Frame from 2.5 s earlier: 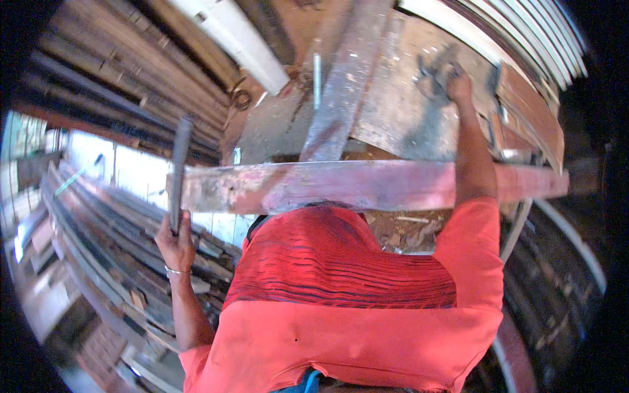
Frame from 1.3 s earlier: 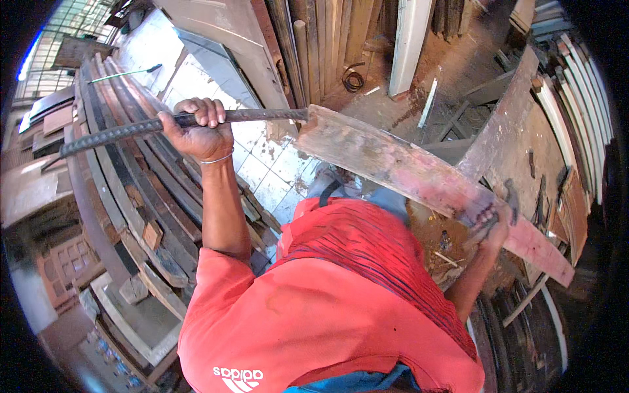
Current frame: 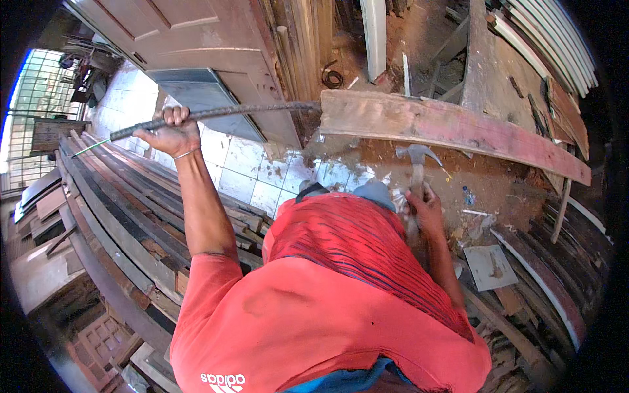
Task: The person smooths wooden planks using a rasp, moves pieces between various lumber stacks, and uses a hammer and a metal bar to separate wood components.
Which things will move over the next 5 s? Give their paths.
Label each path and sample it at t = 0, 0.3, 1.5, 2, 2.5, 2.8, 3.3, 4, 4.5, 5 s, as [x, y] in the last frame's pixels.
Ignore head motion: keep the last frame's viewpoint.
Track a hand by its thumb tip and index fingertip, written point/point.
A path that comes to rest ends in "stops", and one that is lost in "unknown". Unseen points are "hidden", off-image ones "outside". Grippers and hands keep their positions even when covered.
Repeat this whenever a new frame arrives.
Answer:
ribbed metal pry bar: [211, 113] [203, 103] [193, 114] [192, 112] [189, 116] [186, 114] [182, 118] [176, 113] stops
claw hammer: [417, 179] [402, 180] [474, 174] [535, 184] [422, 139] [465, 177] [486, 160] [453, 155] [364, 137] [367, 132]
left hand: [132, 135]/[161, 117] [136, 115]/[176, 95] [140, 124]/[180, 100] [138, 122]/[176, 97] [132, 125]/[171, 103] [136, 122]/[176, 99] [129, 141]/[176, 104] [127, 136]/[177, 97] [127, 138]/[176, 98] [127, 132]/[174, 94]
right hand: [410, 192]/[412, 184] [396, 189]/[394, 189] [445, 148]/[434, 139] [526, 156]/[512, 154] [416, 148]/[414, 145] [420, 144]/[418, 143] [465, 141]/[460, 143] [425, 137]/[425, 148] [339, 146]/[344, 147] [335, 142]/[337, 147]

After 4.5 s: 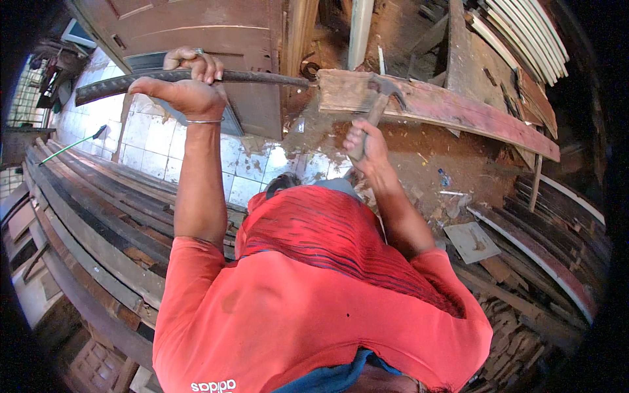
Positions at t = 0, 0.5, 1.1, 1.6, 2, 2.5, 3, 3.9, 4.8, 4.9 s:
ribbed metal pry bar: [203, 75] [201, 70] [218, 68] [216, 67] [204, 63] [200, 63] [193, 65] stops
claw hammer: [374, 115] [378, 110] [332, 122] [333, 121] [340, 115] [332, 118] [325, 121] [351, 117] [380, 107] [353, 114]
left hand: [129, 98]/[197, 55] [129, 91]/[195, 51] [118, 88]/[187, 49] [116, 85]/[184, 46] [121, 80]/[189, 45] [119, 77]/[186, 44] [118, 79]/[184, 43] [119, 78]/[182, 47] stops
right hand: [350, 125]/[354, 126] [346, 121]/[349, 125] [326, 135]/[331, 137] [325, 137]/[330, 139] [327, 133]/[331, 134] [326, 131]/[330, 133] [321, 136]/[327, 139] [333, 121]/[336, 126] [355, 111]/[359, 117] [334, 117]/[338, 122]

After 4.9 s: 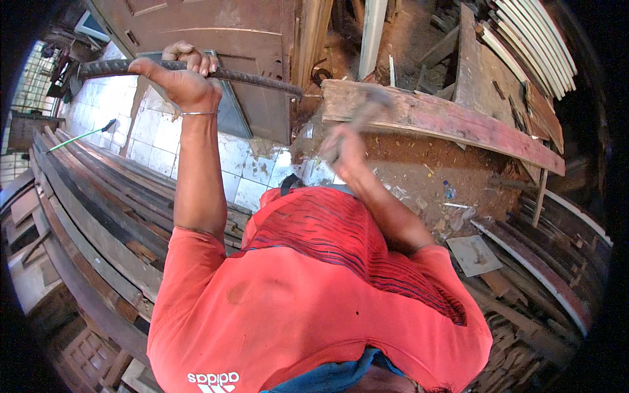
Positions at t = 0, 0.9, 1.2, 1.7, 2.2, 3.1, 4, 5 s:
ribbed metal pry bar: [200, 70] [189, 71] [188, 76] [187, 75] [188, 76] [190, 90] [200, 103] [211, 92]
claw hammer: [358, 123] [378, 111] [326, 120] [323, 122] [324, 126] [399, 149] [416, 155] [403, 142]
long rusty nail: [312, 95] [308, 98] [304, 98] [303, 99] [304, 99] [306, 99] [301, 99] [300, 100]
left hand: [127, 79]/[188, 53] [124, 80]/[185, 53] [118, 82]/[176, 56] [118, 83]/[177, 58] [116, 82]/[172, 57] [114, 99]/[154, 81] [124, 125]/[148, 111] [134, 106]/[170, 86]
right hand: [339, 125]/[343, 130] [350, 118]/[355, 124] [319, 139]/[325, 141] [316, 139]/[322, 142] [318, 146]/[324, 146] [385, 166]/[387, 166] [402, 170]/[402, 178] [389, 160]/[391, 160]

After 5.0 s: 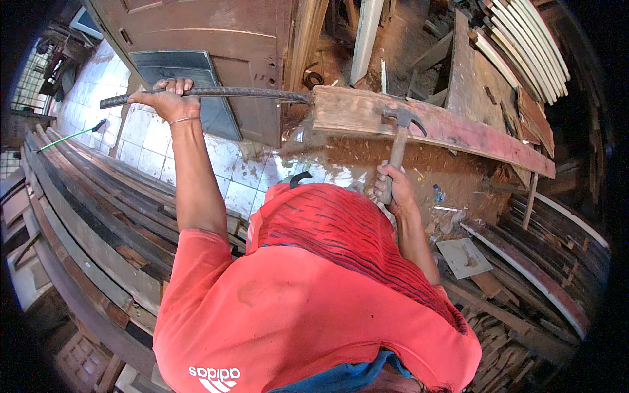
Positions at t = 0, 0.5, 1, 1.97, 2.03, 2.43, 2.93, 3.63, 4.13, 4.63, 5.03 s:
ribbed metal pry bar: [206, 91] [206, 87] [204, 81] [188, 141] [203, 137] [310, 110] [419, 146] [355, 165] [404, 175] [470, 214] [484, 221]
claw hammer: [398, 149] [433, 133] [326, 139] [450, 116] [453, 115] [483, 99] stops
left hand: [127, 103]/[164, 84] [134, 95]/[178, 76] [216, 84]/[222, 91] [67, 167]/[115, 144] [71, 165]/[124, 141] [158, 130]/[229, 96] [259, 129]/[305, 127] [262, 127]/[296, 132] [373, 120]/[371, 138] [452, 185]/[434, 190] [460, 216]/[454, 208]
right hand: [383, 166]/[385, 166] [416, 142]/[414, 145] [319, 168]/[322, 167] [445, 131]/[449, 131] [454, 121]/[460, 122] [462, 113]/[457, 110] [435, 170]/[422, 167] [443, 220]/[438, 217] [408, 267]/[408, 267] [431, 283]/[432, 283] [487, 233]/[493, 222]

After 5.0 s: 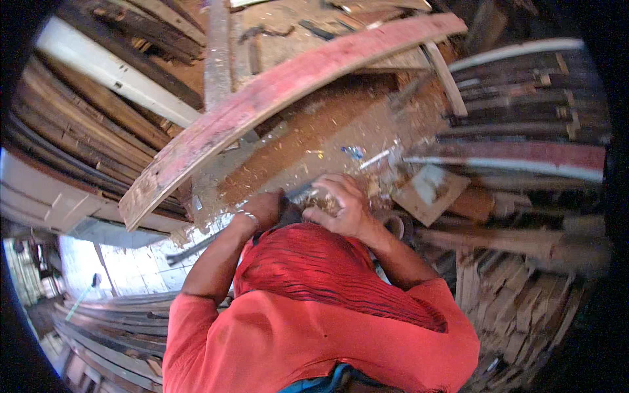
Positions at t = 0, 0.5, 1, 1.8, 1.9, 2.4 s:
ribbed metal pry bar: [251, 216] [210, 97] [276, 15] stops
claw hammer: [253, 49] [253, 49] [253, 49] [248, 49] [247, 46] [250, 35]
left hand: [283, 204]/[278, 197] [257, 130]/[252, 109] [193, 185]/[184, 188] [171, 202]/[166, 203] [167, 201]/[167, 206] [167, 199]/[166, 201]
right hand: [314, 207]/[320, 182] [295, 153]/[303, 153] [307, 32]/[315, 36] [257, 67]/[271, 64] [255, 68]/[270, 65] [258, 52]/[262, 46]

